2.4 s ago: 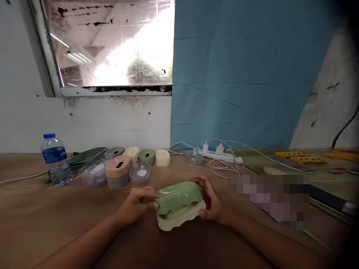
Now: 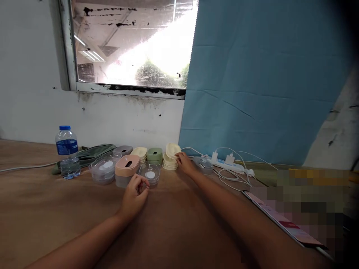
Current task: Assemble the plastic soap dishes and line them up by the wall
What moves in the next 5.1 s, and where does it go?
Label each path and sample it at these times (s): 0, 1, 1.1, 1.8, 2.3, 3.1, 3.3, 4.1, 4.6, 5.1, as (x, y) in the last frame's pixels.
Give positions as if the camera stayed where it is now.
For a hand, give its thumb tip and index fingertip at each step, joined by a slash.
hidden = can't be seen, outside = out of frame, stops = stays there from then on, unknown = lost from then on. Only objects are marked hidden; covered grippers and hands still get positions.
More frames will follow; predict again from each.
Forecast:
cream soap dish base: hidden (195, 169) (193, 174) (190, 218) (197, 212) (206, 220) (206, 220) (206, 220) (195, 214) (199, 220)
gray slotted soap dish insert: (204, 166) (197, 163) (196, 168) (190, 202) (195, 198) (196, 202) (196, 202) (196, 202) (193, 198) (193, 202)
clear lid with round sticker: (204, 162) (197, 161) (196, 165) (190, 196) (195, 193) (200, 203) (196, 198) (150, 170) stops
left hand: (146, 187)/(149, 186) (144, 187)/(147, 187) (145, 188)/(149, 188) (167, 205)/(173, 199) (159, 200)/(160, 187) (177, 217)/(190, 216) (173, 214)/(188, 214) (146, 182)/(155, 174) (168, 208)/(182, 203) (172, 210)/(180, 201)
right hand: (174, 157)/(174, 155) (198, 169)/(202, 159) (198, 174)/(199, 163) (196, 218)/(190, 191) (199, 211)/(193, 190) (207, 189)/(205, 187) (210, 189)/(206, 187) (203, 207)/(196, 199) (199, 217)/(195, 188) (200, 217)/(197, 184)

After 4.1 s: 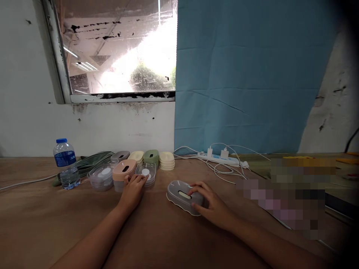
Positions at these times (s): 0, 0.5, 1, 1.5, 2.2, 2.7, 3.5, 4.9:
cream soap dish base: (182, 208) (182, 209) (182, 213) (183, 205) (193, 184) (195, 182) (166, 157) (167, 155)
gray slotted soap dish insert: (184, 197) (185, 196) (183, 198) (181, 191) (172, 194) (174, 200) (172, 198) (170, 189)
left hand: (142, 185)/(151, 176) (162, 207)/(175, 201) (166, 208)/(173, 199) (166, 198)/(168, 198) (165, 200)/(167, 198) (169, 221)/(175, 211) (157, 215)/(171, 210) (175, 208)/(177, 199)
right hand: (195, 203)/(189, 196) (193, 213)/(188, 186) (192, 212)/(189, 181) (194, 208)/(193, 174) (203, 197)/(198, 188) (203, 191)/(201, 186) (168, 158)/(168, 156) (194, 195)/(192, 192)

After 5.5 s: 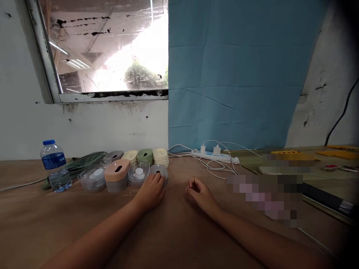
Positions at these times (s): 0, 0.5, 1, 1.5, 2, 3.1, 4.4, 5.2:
left hand: (164, 188)/(165, 181) (152, 206)/(145, 213) stops
right hand: (189, 188)/(192, 188) (183, 199)/(191, 204) (184, 198)/(191, 204) (185, 199)/(190, 205) (184, 199)/(191, 205) (184, 198)/(191, 205) (167, 169)/(167, 168) (169, 161)/(168, 160)

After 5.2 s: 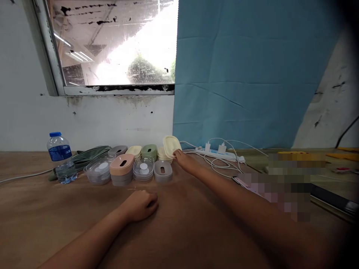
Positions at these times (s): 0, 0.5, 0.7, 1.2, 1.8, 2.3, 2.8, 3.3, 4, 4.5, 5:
cream soap dish base: (172, 146) (175, 210) (174, 210) (177, 206) (178, 209) (178, 219) stops
gray slotted soap dish insert: (163, 170) (163, 170) (163, 170) (168, 171) (179, 187) (177, 203) stops
clear lid with round sticker: (144, 167) (144, 167) (144, 167) (144, 167) (144, 167) (144, 167) (144, 167) (144, 166) (177, 182) (178, 193) (179, 196)
left hand: (156, 203)/(152, 208) (162, 204)/(157, 200) (164, 223)/(166, 205) (163, 222)/(167, 206) (163, 223)/(162, 187) (159, 230)/(167, 198) (138, 177)/(146, 170) (139, 176)/(144, 174) (154, 179)/(156, 178) (158, 188)/(157, 180) (162, 190)/(164, 188)
right hand: (174, 157)/(172, 156) (198, 211)/(188, 212) (173, 181)/(171, 178) (173, 183)/(172, 174) (186, 202)/(191, 191) (194, 228)/(186, 207) (196, 227)/(188, 206) (196, 226)/(189, 206) (192, 205)/(192, 181) (194, 212)/(189, 188) (197, 224)/(188, 193)

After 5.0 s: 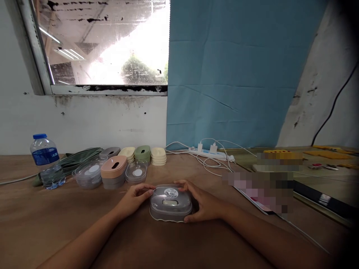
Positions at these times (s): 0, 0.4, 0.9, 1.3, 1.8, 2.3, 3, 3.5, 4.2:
cream soap dish base: (158, 152) (158, 152) (158, 152) (158, 152) (158, 152) (158, 152) (155, 153) (160, 147) (165, 205)
cream soap dish base: (170, 220) (171, 221) (170, 222) (169, 224) (176, 194) hidden hidden hidden hidden
gray slotted soap dish insert: (171, 204) (171, 204) (171, 205) (170, 207) (178, 184) (187, 162) (190, 157) stops
clear lid with round sticker: (171, 197) (172, 198) (172, 199) (171, 200) (179, 179) (188, 159) (190, 153) stops
left hand: (154, 191)/(157, 189) (155, 211)/(160, 188) (155, 213)/(161, 189) (155, 214)/(161, 189) (150, 196)/(155, 185) (144, 195)/(150, 194) (143, 195)/(149, 194) (133, 180)/(137, 176) (120, 172)/(120, 166)
right hand: (188, 224)/(180, 193) (189, 225)/(179, 194) (190, 229)/(178, 197) (188, 227)/(177, 195) (186, 198)/(185, 176) (185, 168)/(187, 159) (156, 155)/(158, 151) (166, 154)/(165, 152) (186, 217)/(182, 208)

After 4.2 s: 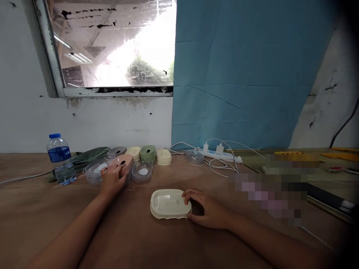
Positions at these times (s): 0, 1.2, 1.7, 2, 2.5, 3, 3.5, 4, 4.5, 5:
cream soap dish base: (171, 204) (180, 204) (182, 212) (174, 203) (175, 220) (173, 223) stops
pink slotted soap dish insert: (121, 164) (172, 195) (173, 198) (173, 205) (173, 204) (173, 206) stops
clear lid with round sticker: (142, 171) (142, 171) (142, 171) (142, 171) (142, 171) (142, 171) (143, 161) (170, 187) (172, 198) (173, 198)
right hand: (191, 216)/(187, 208) (195, 219)/(182, 190) (195, 223)/(184, 197) (198, 230)/(185, 203) (196, 229)/(187, 205) (195, 228)/(187, 207) (191, 211)/(183, 176) (185, 208)/(178, 181) (189, 222)/(180, 195) (192, 223)/(184, 196)

